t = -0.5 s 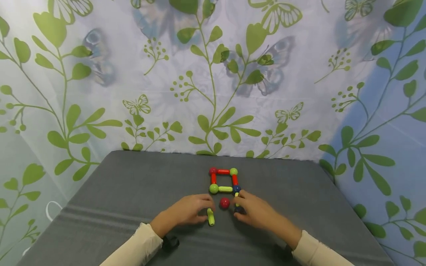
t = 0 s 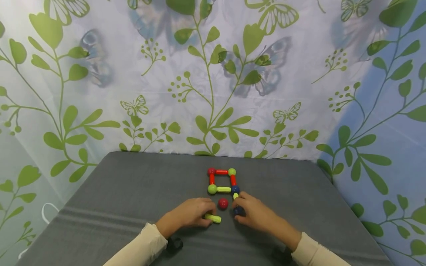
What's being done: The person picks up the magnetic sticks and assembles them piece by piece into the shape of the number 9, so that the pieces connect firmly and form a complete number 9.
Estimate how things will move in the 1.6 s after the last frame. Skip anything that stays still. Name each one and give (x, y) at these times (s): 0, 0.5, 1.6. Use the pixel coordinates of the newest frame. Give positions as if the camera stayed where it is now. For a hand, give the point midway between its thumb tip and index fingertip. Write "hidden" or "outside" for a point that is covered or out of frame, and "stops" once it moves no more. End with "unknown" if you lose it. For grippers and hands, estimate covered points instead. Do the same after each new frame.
lime green magnetic stick: (213, 218) (219, 216) (222, 213)
left hand: (214, 221) (221, 219) (224, 215)

